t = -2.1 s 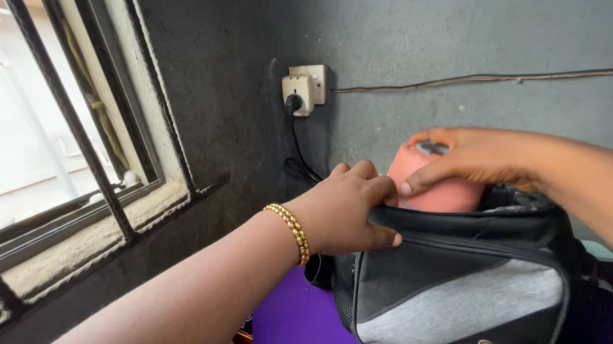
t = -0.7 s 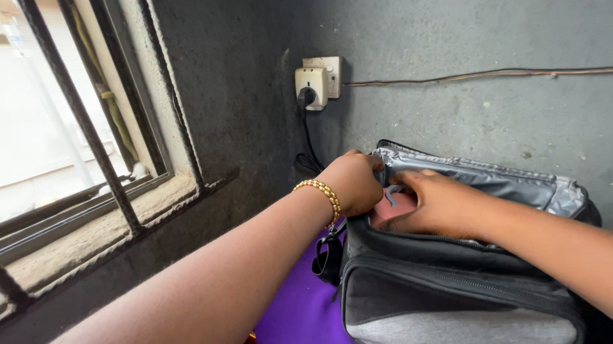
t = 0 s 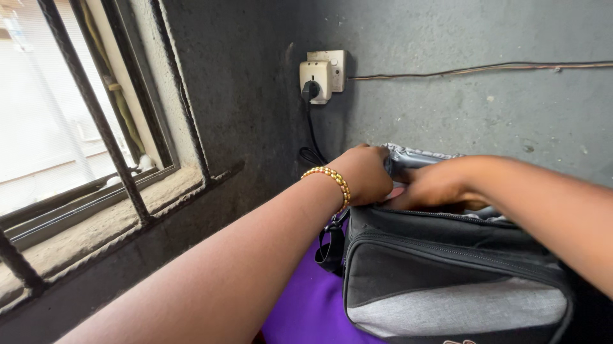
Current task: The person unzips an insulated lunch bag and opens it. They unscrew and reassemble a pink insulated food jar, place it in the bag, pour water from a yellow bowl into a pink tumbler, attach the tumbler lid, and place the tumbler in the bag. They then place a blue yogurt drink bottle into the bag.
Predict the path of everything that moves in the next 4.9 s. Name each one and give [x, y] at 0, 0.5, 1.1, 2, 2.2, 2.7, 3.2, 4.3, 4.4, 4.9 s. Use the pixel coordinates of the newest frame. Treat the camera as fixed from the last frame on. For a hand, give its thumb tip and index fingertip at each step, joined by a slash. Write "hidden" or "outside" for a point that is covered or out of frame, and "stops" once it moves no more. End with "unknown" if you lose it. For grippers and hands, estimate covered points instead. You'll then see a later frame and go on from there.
salmon pink food jar: [396, 194] [413, 198] [431, 203] [435, 200] [434, 200] [437, 196] [426, 203] stops
black and grey insulated lunch bag: [460, 258] [458, 257] [449, 243] [458, 245] [456, 248] [453, 248] [468, 255] stops
left hand: [392, 189]/[385, 162] [458, 194]/[405, 202] [453, 258]/[419, 210] [467, 253]/[429, 207] [468, 259]/[430, 210] [465, 258]/[434, 202] [402, 224]/[388, 171] outside outside outside
right hand: [383, 214]/[383, 181] [437, 207]/[441, 212] [443, 224]/[441, 226] [464, 243]/[451, 238] [451, 231]/[435, 228] [432, 214]/[426, 214] [477, 165]/[447, 141] outside outside outside

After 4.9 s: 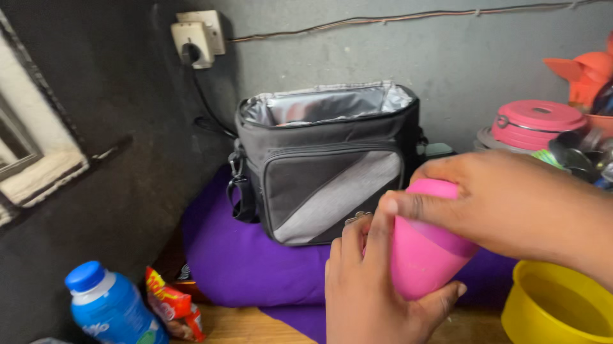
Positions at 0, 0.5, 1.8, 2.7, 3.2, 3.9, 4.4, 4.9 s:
pink tumbler: [426, 248] [477, 222] [493, 234] [518, 224] [514, 232] [476, 248] [483, 247] [515, 267]
pink and white tumbler lid: [433, 196] [504, 131] [488, 194] [569, 228] stops
magenta strainer insert: hidden hidden outside hidden hidden [570, 220] [576, 216] [576, 219]
yellow plastic bowl with handle: [563, 308] [563, 308] [563, 308] [563, 308] [563, 308] [563, 308] [563, 308] [578, 322]
left hand: [451, 296]/[385, 200] [513, 229]/[459, 170] [514, 237]/[441, 180] [534, 255]/[457, 177] [530, 263]/[453, 179] [500, 265]/[423, 195] [506, 267]/[435, 198] [540, 290]/[466, 212]
right hand: [403, 207]/[426, 206] [464, 166]/[428, 144] [482, 210]/[464, 172] [512, 192]/[492, 185] [499, 193]/[491, 188] [463, 219]/[454, 210] [462, 210]/[458, 202] [540, 272]/[533, 268]

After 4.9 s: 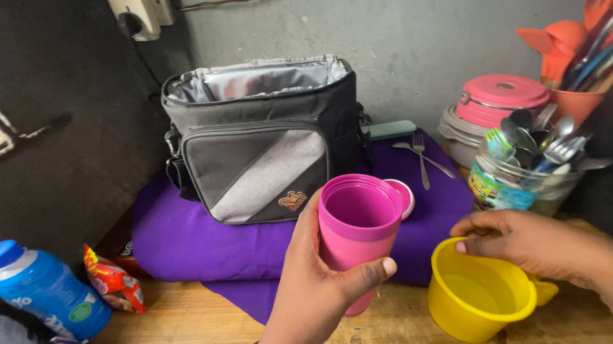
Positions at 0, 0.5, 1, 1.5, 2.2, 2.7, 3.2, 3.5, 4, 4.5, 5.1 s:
pink tumbler: [358, 241] [372, 265] [360, 255] [366, 249] [393, 239] [396, 232] [395, 224] [402, 225] [407, 225] stops
yellow plastic bowl with handle: [479, 291] [468, 282] [470, 277] [480, 158] [467, 102] [461, 84] [454, 60] [454, 56] [458, 45] [457, 38] [461, 30]
left hand: [390, 263]/[350, 188] [407, 296]/[369, 206] [401, 282]/[346, 188] [409, 270]/[340, 179] [440, 261]/[361, 167] [447, 255]/[370, 162] [441, 250]/[370, 157] [452, 257]/[381, 160] [456, 259]/[383, 160] stops
right hand: [454, 246]/[454, 242] [475, 236]/[474, 249] [480, 226]/[477, 240] [482, 89]/[477, 101] [452, 40]/[457, 46] [447, 25]/[457, 17] [444, 7]/[451, 1] [443, 3]/outside outside outside outside

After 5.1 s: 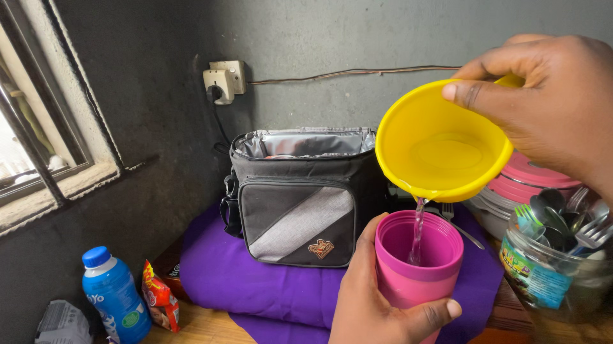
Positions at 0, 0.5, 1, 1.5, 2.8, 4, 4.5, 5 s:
pink tumbler: [418, 274] [413, 273] [409, 262] [402, 253] [405, 255] stops
yellow plastic bowl with handle: [443, 140] [440, 140] [433, 137] [423, 137] [424, 125] [424, 118] stops
left hand: [459, 309]/[404, 218] [455, 299]/[402, 211] [451, 283]/[397, 204] [438, 269]/[391, 198] [444, 272]/[395, 198] stops
right hand: [452, 95]/[458, 85] [451, 95]/[463, 86] [445, 94]/[454, 83] [436, 98]/[446, 85] [438, 85]/[448, 68] [438, 75]/[451, 59] [439, 74]/[451, 56] [439, 71]/[449, 53]

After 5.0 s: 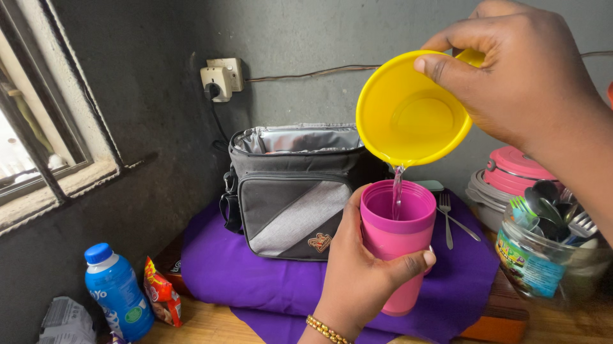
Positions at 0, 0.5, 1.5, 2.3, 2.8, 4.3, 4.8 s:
yellow plastic bowl with handle: [414, 109] [415, 107] [414, 103] [417, 102] [418, 101] [422, 93] [427, 87]
left hand: [435, 258]/[390, 191] [435, 257]/[390, 191] [437, 257]/[391, 190] [436, 257]/[391, 190] [436, 256]/[390, 189] [439, 254]/[388, 184] [448, 256]/[399, 185]
right hand: [426, 66]/[436, 49] [426, 67]/[434, 49] [428, 61]/[432, 46] [430, 57]/[439, 44] [432, 57]/[442, 43] [451, 43]/[449, 38] [458, 39]/[452, 25]

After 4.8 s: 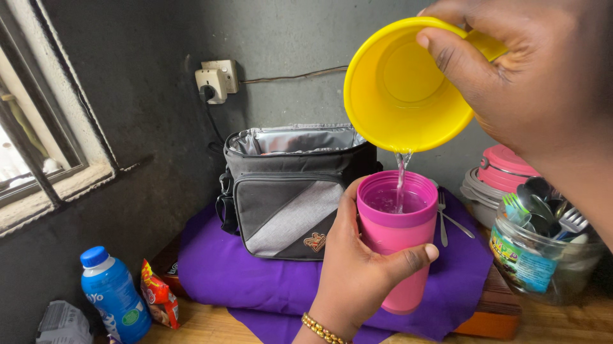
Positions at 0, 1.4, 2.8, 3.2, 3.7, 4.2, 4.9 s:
pink tumbler: [397, 239] [439, 252] [346, 237] [346, 220] [351, 211] [372, 209] [369, 219]
magenta strainer insert: hidden hidden [405, 247] [404, 248] [408, 196] [370, 152] [368, 175]
yellow plastic bowl with handle: [409, 85] [536, 213] [480, 318] stops
left hand: [436, 250]/[389, 183] [483, 274]/[428, 200] [379, 243]/[332, 194] [375, 225]/[333, 181] [381, 216]/[339, 175] [410, 211]/[358, 156] [410, 225]/[352, 163]
right hand: [440, 39]/[434, 26] [578, 187]/[577, 193] [428, 232]/[431, 223] [402, 248]/[399, 236] [407, 195]/[407, 191] [372, 145]/[365, 143] [375, 149]/[372, 146]

